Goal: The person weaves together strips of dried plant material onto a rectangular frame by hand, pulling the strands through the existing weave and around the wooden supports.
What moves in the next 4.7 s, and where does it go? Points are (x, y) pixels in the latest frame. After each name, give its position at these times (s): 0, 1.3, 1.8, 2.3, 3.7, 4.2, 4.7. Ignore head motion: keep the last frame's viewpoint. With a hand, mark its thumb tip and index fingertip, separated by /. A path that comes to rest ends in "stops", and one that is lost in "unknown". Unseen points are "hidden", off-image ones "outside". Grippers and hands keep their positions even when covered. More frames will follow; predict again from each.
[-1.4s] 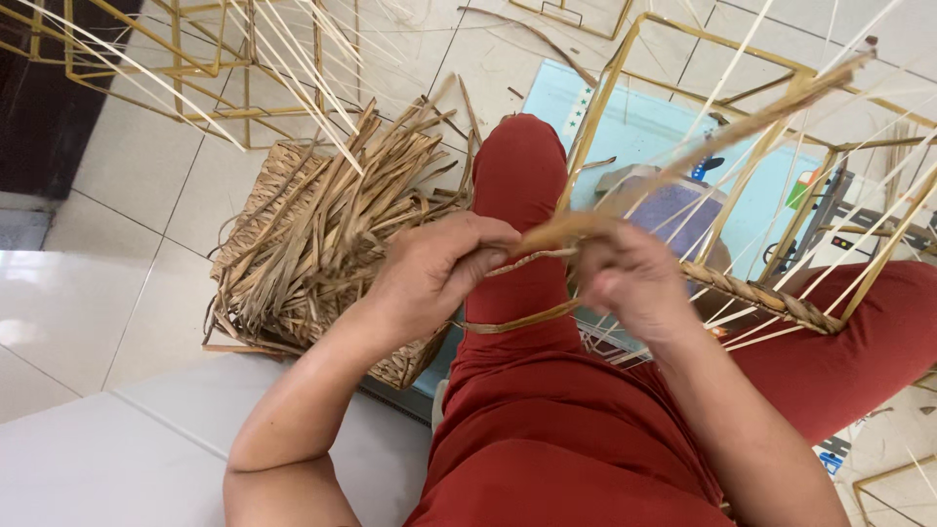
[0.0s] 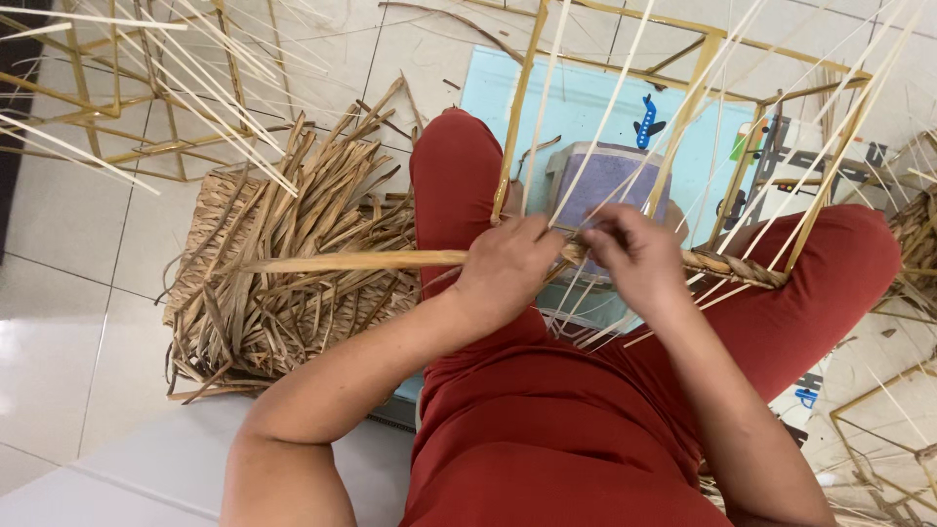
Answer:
wide tan dried plant strip: (359, 262) (314, 289) (313, 319) hidden (403, 235) (481, 264) (504, 244)
long brown dried plant strip: hidden hidden (503, 156) (460, 176) (345, 88) (348, 139) (352, 216)
left hand: (550, 252)/(555, 239) (521, 218)/(522, 215) (540, 229)/(546, 221) (509, 239)/(534, 242) (513, 208)/(522, 194) (507, 194)/(510, 175) (501, 258)/(485, 233)
right hand: (595, 236)/(594, 216) (570, 220)/(577, 209) (561, 230)/(565, 223) (547, 228)/(551, 221) (534, 228)/(547, 218) (525, 236)/(508, 216) (530, 203)/(522, 195)

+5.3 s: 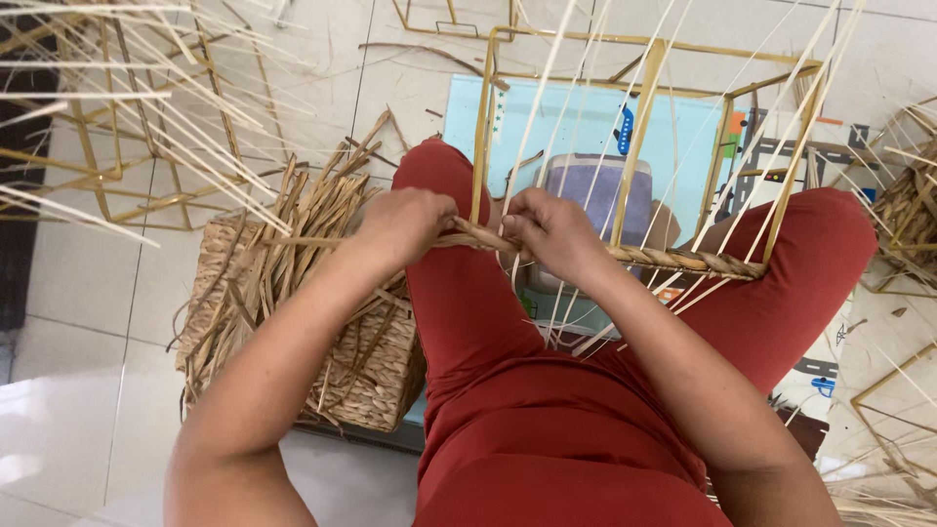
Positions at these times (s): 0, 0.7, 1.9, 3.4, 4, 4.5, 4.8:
wide tan dried plant strip: (476, 234) (455, 266) (413, 283) (342, 258) (397, 209) (402, 206) (408, 171)
long brown dried plant strip: (322, 242) (425, 164) (436, 185) (592, 198) (521, 287) (578, 220) (571, 242)
left hand: (441, 222)/(441, 221) (453, 262)/(454, 239) (431, 226)/(430, 212) (438, 247)/(434, 241) (460, 242)/(457, 207) (465, 255)/(472, 221) (465, 256)/(458, 227)
right hand: (508, 220)/(509, 220) (482, 232)/(483, 223) (475, 239)/(471, 234) (488, 225)/(496, 239) (481, 268)/(476, 258) (486, 243)/(483, 237) (493, 299)/(479, 270)

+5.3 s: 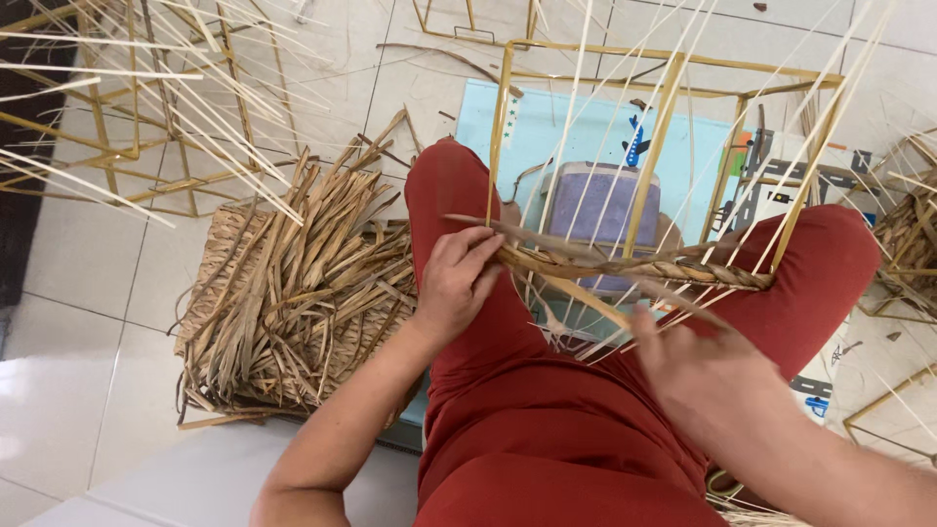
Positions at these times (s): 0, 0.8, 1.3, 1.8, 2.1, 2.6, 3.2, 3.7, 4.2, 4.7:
gold rectangular basket frame with white spokes: (654, 164) (662, 161) (660, 151) (660, 152) (669, 148) (654, 151) (658, 150) (659, 146) (659, 152) (662, 155)
wide tan dried plant strip: (586, 299) (638, 342) (638, 342) (638, 342) (638, 342) (591, 236) (674, 238) (693, 207) (658, 287) (703, 274)
long brown dried plant strip: (586, 253) (636, 214) (645, 170) (671, 275) (615, 253) (578, 258) (604, 301) (604, 301) (604, 301) (588, 276)
left hand: (493, 262)/(498, 236) (513, 239)/(512, 231) (522, 230)/(519, 221) (522, 224)/(516, 224) (536, 224)/(543, 218) (532, 238)/(540, 231) (530, 219)/(529, 212) (543, 223)/(540, 219) (551, 223)/(536, 235) (561, 232)/(565, 223)
right hand: (686, 369)/(645, 318) (534, 224)/(526, 213) (648, 189)/(641, 181) (566, 260)/(574, 257) (625, 270)/(628, 269) (617, 250)/(614, 234) (599, 206)/(574, 217) (734, 223)/(772, 135) (760, 323)/(764, 329) (606, 307)/(620, 284)

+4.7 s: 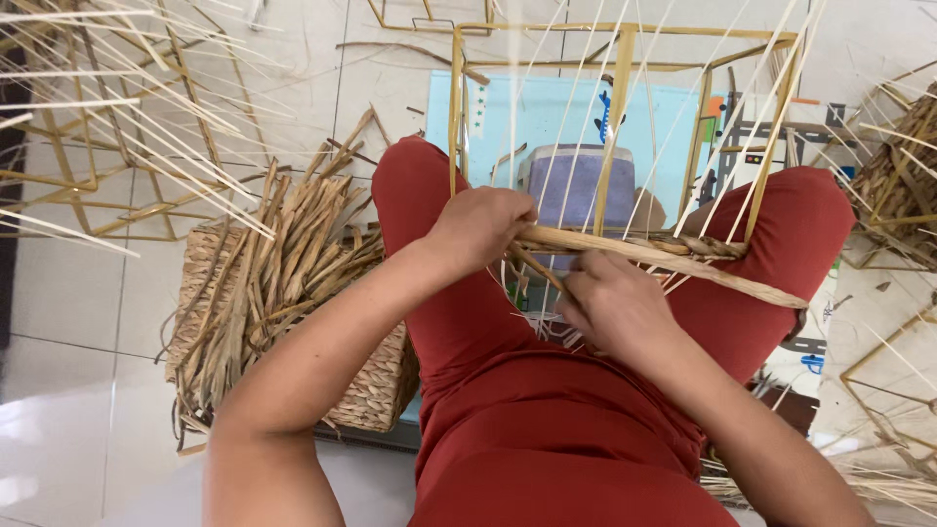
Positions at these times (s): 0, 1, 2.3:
wide tan dried plant strip: (659, 259) (604, 313) (604, 313)
long brown dried plant strip: (545, 274) (584, 243) (607, 242)
left hand: (523, 230)/(526, 221) (520, 231)/(519, 231) (326, 263)/(328, 264)
right hand: (573, 302)/(585, 277) (619, 204)/(643, 143) (702, 273)/(709, 250)

